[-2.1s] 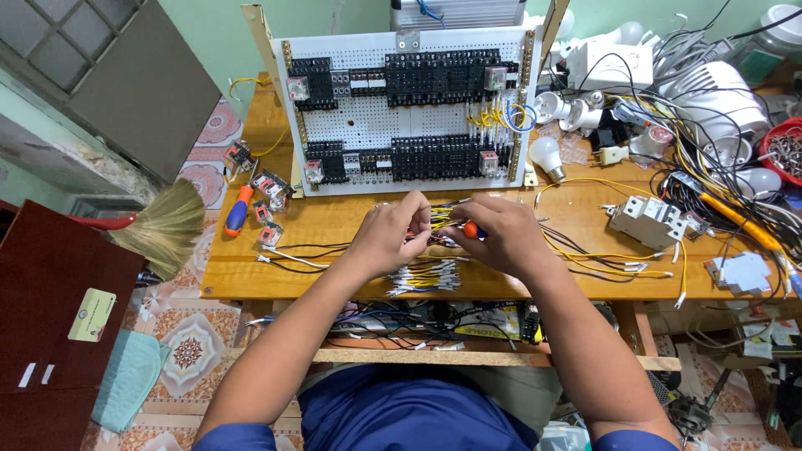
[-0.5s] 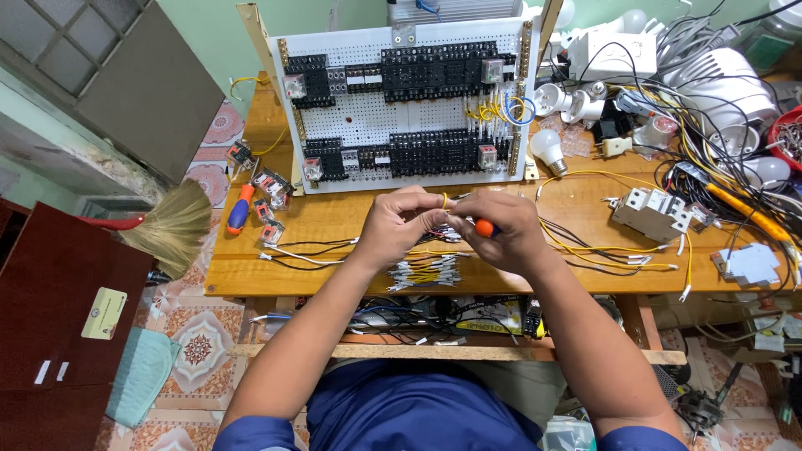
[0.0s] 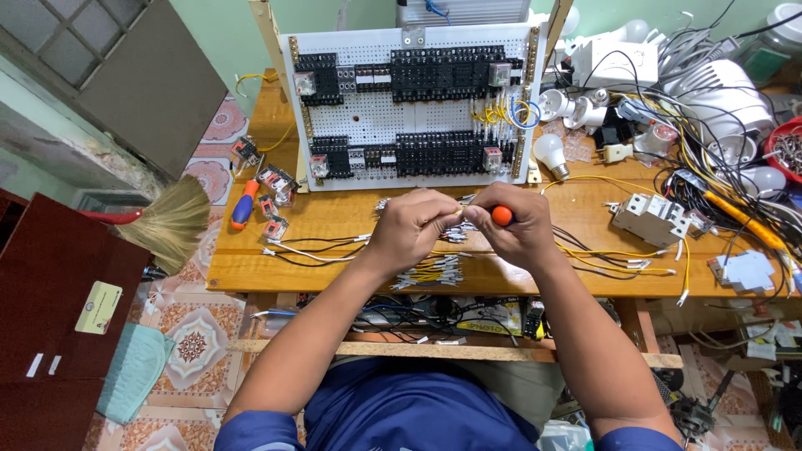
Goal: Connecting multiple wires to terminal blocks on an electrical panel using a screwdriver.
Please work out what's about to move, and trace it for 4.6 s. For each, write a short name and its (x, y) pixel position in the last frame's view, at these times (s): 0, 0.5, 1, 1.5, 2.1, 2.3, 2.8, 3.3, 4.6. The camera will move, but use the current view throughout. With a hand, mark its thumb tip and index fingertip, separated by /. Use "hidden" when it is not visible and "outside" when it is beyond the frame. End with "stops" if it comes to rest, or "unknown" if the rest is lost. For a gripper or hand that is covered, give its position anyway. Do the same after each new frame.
orange and blue screwdriver: (503, 217) (508, 208) (505, 209) (500, 213) (505, 209) (504, 206) (504, 203) (523, 195) (516, 197)
short yellow jumper wire: (461, 210) (457, 196) (460, 207) (464, 209) (467, 188) (467, 187) (473, 188) (472, 115) (482, 115)
left hand: (462, 214)/(463, 217) (458, 207)/(456, 201) (467, 219)/(465, 198) (473, 216)/(470, 203) (460, 187)/(457, 179) (461, 187)/(457, 179) (472, 193)/(470, 188) (465, 116)/(464, 118) (480, 112)/(480, 110)
right hand: (466, 204)/(465, 214) (468, 203)/(465, 209) (468, 198)/(471, 207) (471, 196)/(473, 208) (469, 195)/(474, 199) (471, 192)/(472, 196) (481, 187)/(480, 188) (499, 173)/(496, 172) (489, 179)/(489, 179)

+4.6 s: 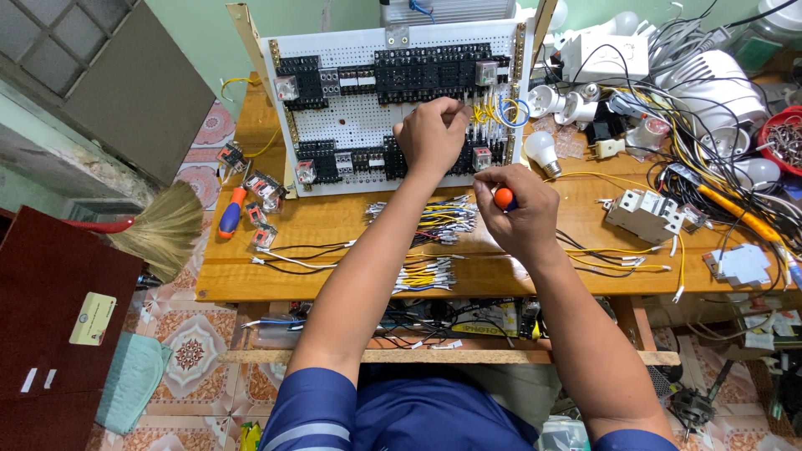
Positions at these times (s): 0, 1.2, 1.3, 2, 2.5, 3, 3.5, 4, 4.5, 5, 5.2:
orange and blue screwdriver: (504, 198) (503, 198) (502, 197) (501, 197) (514, 179) (525, 103) (500, 84) (497, 92) (482, 93) stops
right hand: (477, 180)/(476, 180) (476, 182)/(476, 179) (476, 181)/(475, 180) (475, 182)/(474, 180) (494, 177)/(488, 162) (507, 108)/(532, 90) (484, 86)/(507, 80) (485, 93)/(501, 91) (487, 97)/(481, 80) (491, 88)/(490, 73) (485, 91)/(491, 78)

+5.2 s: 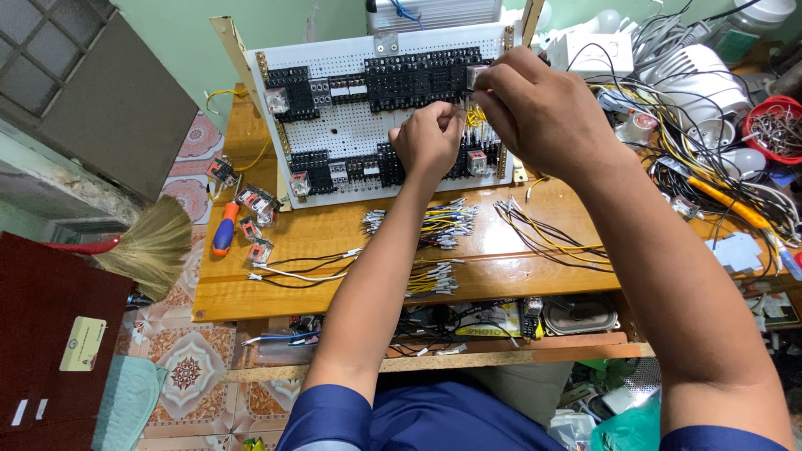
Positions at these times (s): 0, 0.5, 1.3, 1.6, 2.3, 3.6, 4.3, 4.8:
orange and blue screwdriver: (483, 96) (481, 98) (482, 98) (486, 97) (485, 99) (479, 106) (513, 128) (526, 162)
left hand: (461, 112)/(462, 118) (461, 114)/(463, 123) (461, 108)/(463, 116) (459, 108)/(462, 115) (457, 109)/(460, 113) (455, 115)/(459, 110) (460, 128)/(458, 118) (455, 129)/(457, 125)
right hand: (481, 97)/(487, 83) (501, 115)/(481, 85) (495, 115)/(482, 79) (482, 111)/(488, 75) (501, 114)/(489, 79) (482, 109)/(490, 100) (516, 127)/(529, 118) (538, 159)/(550, 153)

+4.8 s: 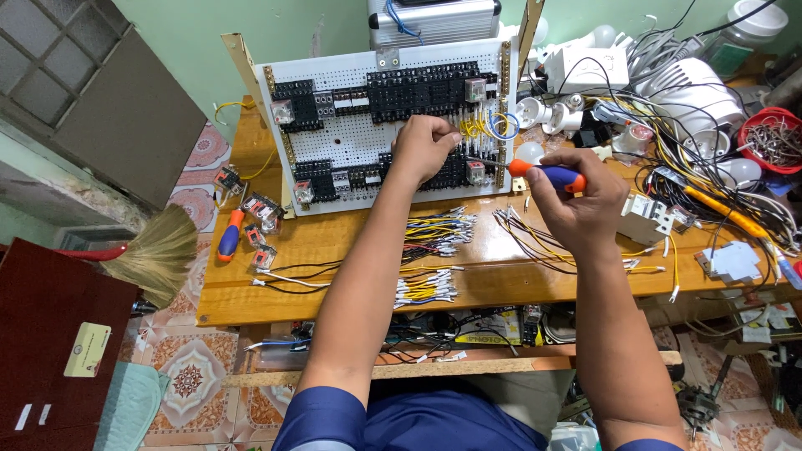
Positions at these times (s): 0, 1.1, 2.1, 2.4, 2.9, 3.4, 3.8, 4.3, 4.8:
orange and blue screwdriver: (523, 169) (504, 179) (473, 167) (473, 166) (479, 172) (481, 171) (480, 172) (482, 176) (508, 170)
right hand: (535, 167)/(546, 161) (504, 182)/(515, 178) (476, 183)/(480, 179) (485, 180)/(477, 175) (470, 188)/(468, 183) (479, 190)/(463, 178) (484, 187)/(456, 172) (477, 192)/(470, 184) (521, 180)/(516, 179)

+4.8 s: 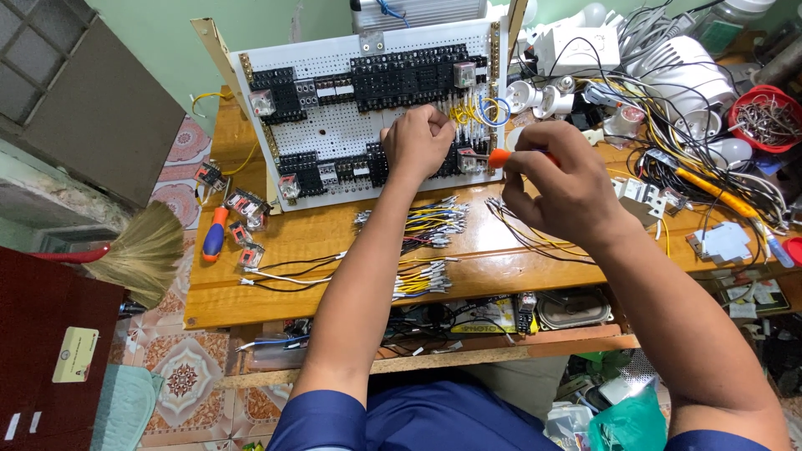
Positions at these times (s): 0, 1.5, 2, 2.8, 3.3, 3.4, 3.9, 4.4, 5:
orange and blue screwdriver: (500, 158) (500, 156) (486, 157) (474, 160) (471, 159) (468, 160) (464, 160) (474, 164) (532, 239)
right hand: (513, 169)/(508, 167) (511, 166)/(510, 171) (491, 169)/(489, 170) (474, 174)/(477, 149) (473, 176)/(472, 139) (476, 179)/(468, 140) (471, 174)/(478, 165) (469, 173)/(486, 163) (558, 234)/(557, 234)

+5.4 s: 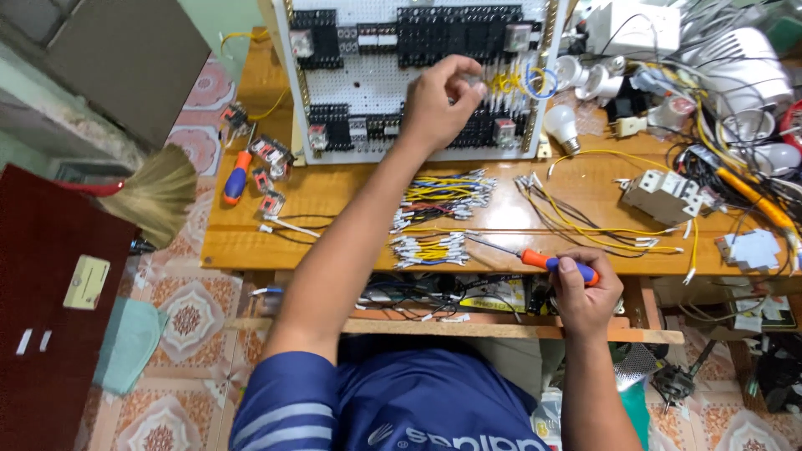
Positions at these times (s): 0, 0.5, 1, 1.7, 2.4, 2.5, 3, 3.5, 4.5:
orange and blue screwdriver: (536, 259) (532, 258) (533, 259) (585, 274) (502, 257) (486, 270) (502, 265) (507, 300) (528, 270)
short yellow jumper wire: hidden hidden hidden (425, 221) (434, 252) (439, 241) (451, 259) (462, 299) (473, 268)
left hand: (480, 93)/(481, 81) (412, 224)/(413, 221) (423, 230)/(416, 229) (427, 223)/(433, 216) (429, 270)/(433, 264) (438, 257)/(440, 248) (452, 271)/(456, 261) (463, 301)/(467, 304) (462, 276)/(471, 270)
right hand: (566, 258)/(563, 259) (559, 256)/(558, 257) (561, 257)/(560, 256) (544, 259)/(559, 252) (488, 245)/(485, 242) (478, 262)/(477, 258) (455, 268)/(467, 267) (471, 301)/(475, 302) (484, 264)/(481, 258)

